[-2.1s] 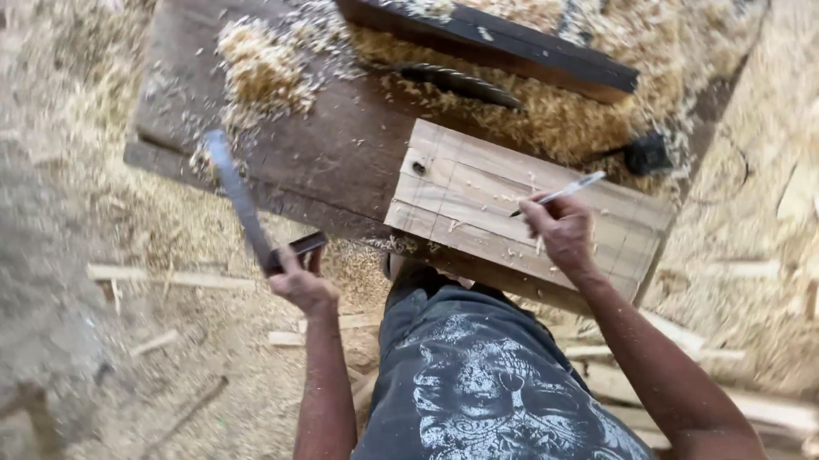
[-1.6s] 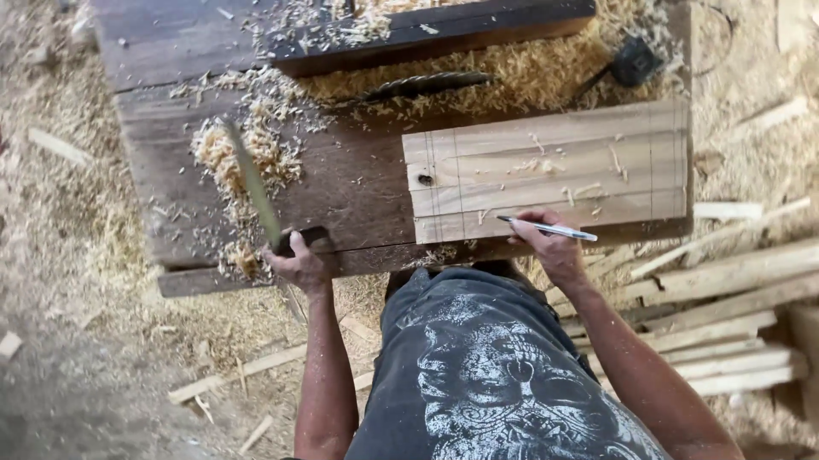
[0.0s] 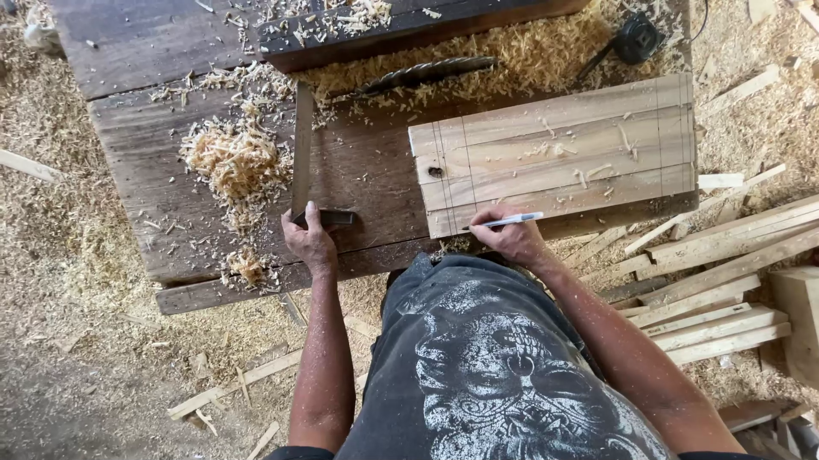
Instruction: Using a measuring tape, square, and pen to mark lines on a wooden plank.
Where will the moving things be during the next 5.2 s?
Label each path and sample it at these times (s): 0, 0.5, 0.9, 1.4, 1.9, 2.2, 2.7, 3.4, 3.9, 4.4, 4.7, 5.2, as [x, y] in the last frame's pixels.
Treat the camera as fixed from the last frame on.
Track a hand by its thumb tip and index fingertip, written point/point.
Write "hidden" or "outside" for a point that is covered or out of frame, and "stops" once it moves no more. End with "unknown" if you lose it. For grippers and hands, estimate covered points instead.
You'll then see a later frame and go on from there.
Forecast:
white pen: [504, 221] [518, 221] [519, 195] [494, 169] [514, 164] [518, 162] [493, 126] [505, 110] [599, 122] [701, 127] [701, 124] [711, 118]
left hand: [308, 203]/[302, 206] [310, 204]/[303, 207] [311, 203]/[305, 206] [311, 204]/[305, 206] [311, 203]/[304, 205] [310, 204]/[302, 206] [308, 201]/[301, 202] [312, 200]/[305, 203] [300, 202]/[285, 207] stops
right hand: [476, 226]/[475, 224] [487, 227]/[485, 227] [484, 202]/[482, 200] [466, 175]/[465, 172] [484, 170]/[487, 168] [484, 170]/[486, 168] [461, 133]/[461, 132] [474, 115]/[473, 117] [570, 113]/[568, 113] [673, 115]/[668, 115] [676, 116]/[669, 114] [687, 111]/[685, 107]

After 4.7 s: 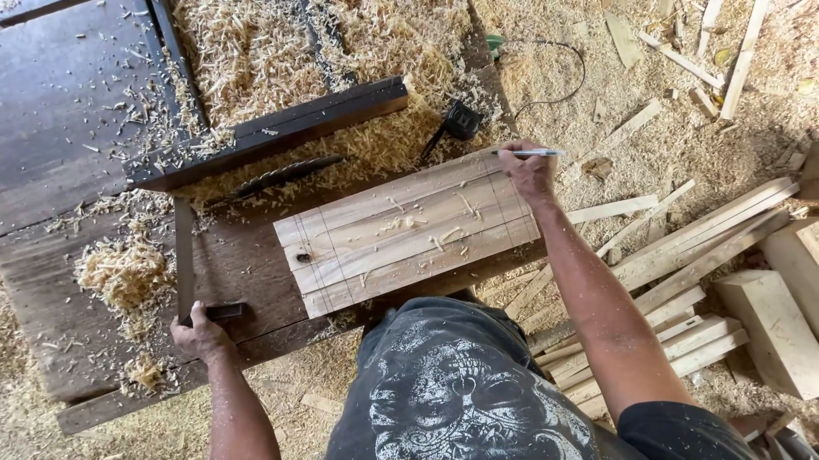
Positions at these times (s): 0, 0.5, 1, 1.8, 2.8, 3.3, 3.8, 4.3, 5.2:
white pen: [527, 152] [536, 144] [539, 178] [550, 170] [547, 199] [550, 194] [545, 194] [559, 191] [557, 234]
left hand: [195, 302]/[187, 309] [195, 300]/[185, 305] [197, 296]/[189, 300] [197, 294]/[189, 296] [201, 292]/[192, 296] [211, 290]/[203, 297] [200, 294]/[191, 298] stops
right hand: [502, 150]/[499, 149] [513, 143]/[513, 139] [515, 181]/[513, 180] [529, 171]/[526, 170] [522, 198]/[522, 198] [527, 191]/[526, 189] [517, 191]/[517, 192] [533, 188]/[533, 186] [530, 232]/[530, 233]

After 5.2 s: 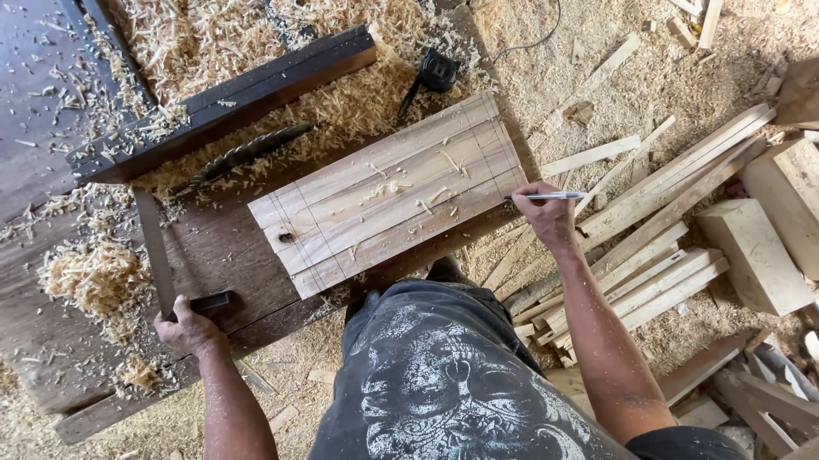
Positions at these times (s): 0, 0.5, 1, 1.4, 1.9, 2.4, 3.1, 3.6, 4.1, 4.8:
metal try square with dark handle: [160, 268] [155, 277] [150, 340] [218, 296] [210, 288] [392, 264] [456, 239] [466, 240] [473, 238] [475, 239]
white pen: [546, 195] [550, 191] [566, 167] [540, 170] [510, 173] [530, 221] [484, 269] [492, 251] [532, 234] [492, 229]
pale wooden strip: [412, 233] [412, 233] [412, 233] [412, 233] [377, 228] [428, 225] [368, 244] [372, 242] [381, 241] [384, 242]
left hand: [178, 299]/[171, 302] [176, 305]/[171, 307] [175, 375]/[200, 368] [258, 296]/[251, 295] [272, 298]/[256, 281] [400, 262]/[411, 254] [431, 216]/[430, 192] [442, 201]/[448, 183] [449, 203]/[456, 184] [452, 202]/[459, 184]
right hand: [518, 196]/[518, 198] [524, 191]/[523, 192] [537, 174]/[535, 176] [520, 170]/[524, 167] [492, 195]/[491, 175] [523, 217]/[533, 192] [478, 279]/[477, 292] [485, 261]/[481, 273] [526, 215]/[514, 209] [486, 219]/[475, 217]

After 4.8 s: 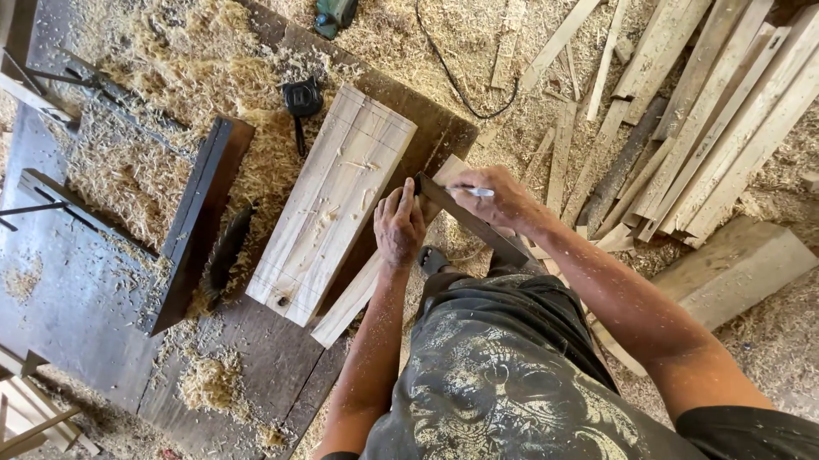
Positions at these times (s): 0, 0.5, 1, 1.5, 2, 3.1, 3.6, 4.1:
metal try square with dark handle: [458, 213] [462, 209] [468, 200] [462, 197] [468, 201] [461, 194] [473, 197] [303, 339]
white pen: [473, 190] [523, 186] [524, 187] [477, 175] [509, 177] [475, 170] [509, 174] [500, 182]
pale wooden strip: [367, 281] [368, 279] [369, 278] [370, 280] [365, 281] [366, 283] [374, 282] [405, 246]
left hand: [414, 198]/[409, 179] [417, 194]/[411, 172] [425, 186]/[418, 165] [426, 188]/[419, 167] [425, 185]/[417, 165] [425, 185]/[418, 165] [426, 187]/[419, 165] [322, 322]/[306, 321]
right hand: [457, 189]/[453, 189] [502, 190]/[495, 188] [504, 182]/[496, 183] [464, 174]/[456, 171] [491, 180]/[484, 179] [464, 167]/[456, 164] [487, 179]/[485, 182] [477, 178]/[474, 175]

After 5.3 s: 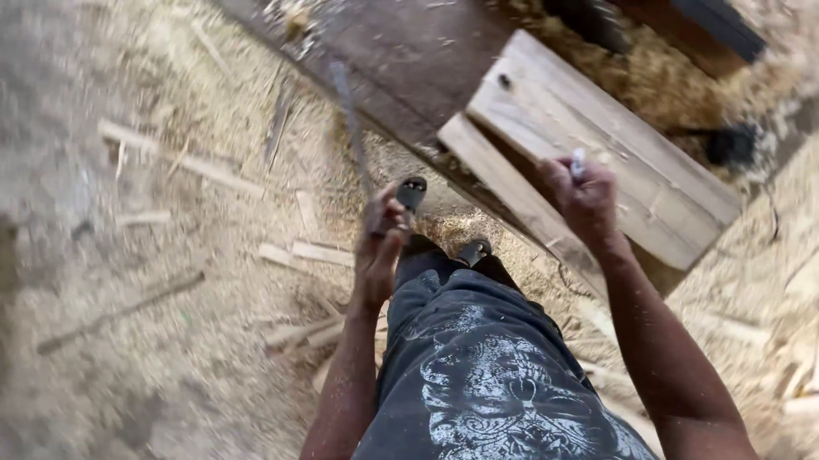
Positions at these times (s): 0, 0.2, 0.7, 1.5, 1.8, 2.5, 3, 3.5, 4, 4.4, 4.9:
metal try square with dark handle: [357, 151] [433, 183] [518, 132] [533, 116] [543, 102] [518, 135] [527, 99] [527, 99] [526, 101] [510, 125] [521, 99]
white pen: [577, 165] [585, 148] [633, 150] [552, 132] [531, 124] [548, 99] [541, 98] [530, 103] [518, 106] [542, 88] [538, 94]
pale wooden strip: [527, 206] [527, 206] [527, 206] [527, 206] [527, 206] [527, 206] [534, 182] [521, 174] stops
left hand: [392, 220]/[390, 189] [416, 230]/[416, 202] [493, 177]/[494, 179] [504, 169]/[506, 174] [506, 164]/[506, 170] [507, 167]/[504, 174] [494, 156]/[497, 161] stops
right hand: [551, 165]/[546, 172] [554, 152]/[556, 160] [617, 132]/[593, 144] [520, 140]/[521, 139] [502, 133]/[502, 134] [526, 107]/[526, 112] [510, 111]/[512, 111] [500, 117]/[502, 117] [490, 126]/[493, 125] [518, 99]/[517, 104] [507, 112]/[509, 115]

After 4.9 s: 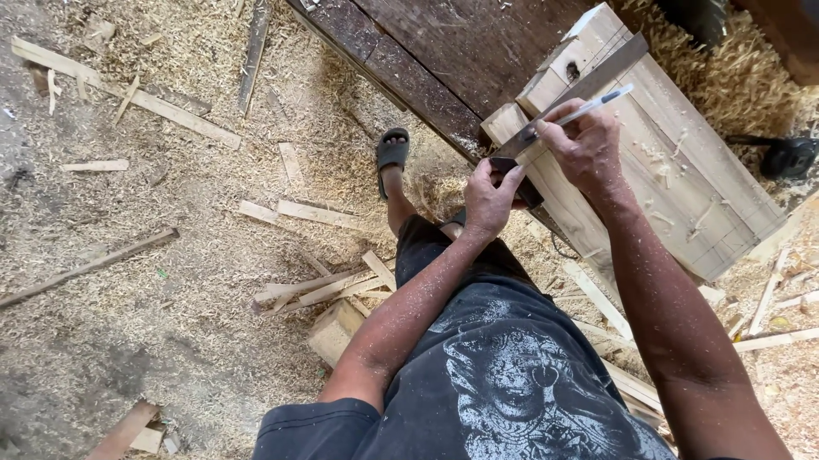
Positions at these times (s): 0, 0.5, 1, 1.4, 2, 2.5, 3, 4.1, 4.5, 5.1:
metal try square with dark handle: [558, 106] [558, 110] [560, 110] [565, 103] [537, 127] [303, 83] [293, 121] [430, 71] [409, 47] [491, 36]
white pen: [585, 109] [590, 114] [586, 111] [556, 99] [580, 79] [571, 131] [565, 132] [622, 333] [655, 287] [708, 299]
pale wooden strip: [635, 201] [635, 201] [635, 201] [635, 201] [635, 201] [635, 201] [635, 201] [635, 201] [635, 201] [615, 228]
left hand: [520, 166]/[511, 166] [519, 167]/[513, 167] [524, 166]/[510, 167] [528, 163]/[509, 169] [521, 163]/[506, 166] [332, 146]/[327, 145] [321, 180]/[313, 174] [442, 109]/[436, 87] [441, 95]/[433, 92] [503, 102]/[476, 100]
right hand: [544, 122]/[545, 124] [548, 129]/[549, 130] [546, 129]/[547, 131] [522, 120]/[527, 121] [550, 94]/[548, 100] [542, 126]/[538, 122] [539, 133]/[531, 133] [618, 325]/[608, 319] [635, 295]/[625, 294] [683, 295]/[664, 315]

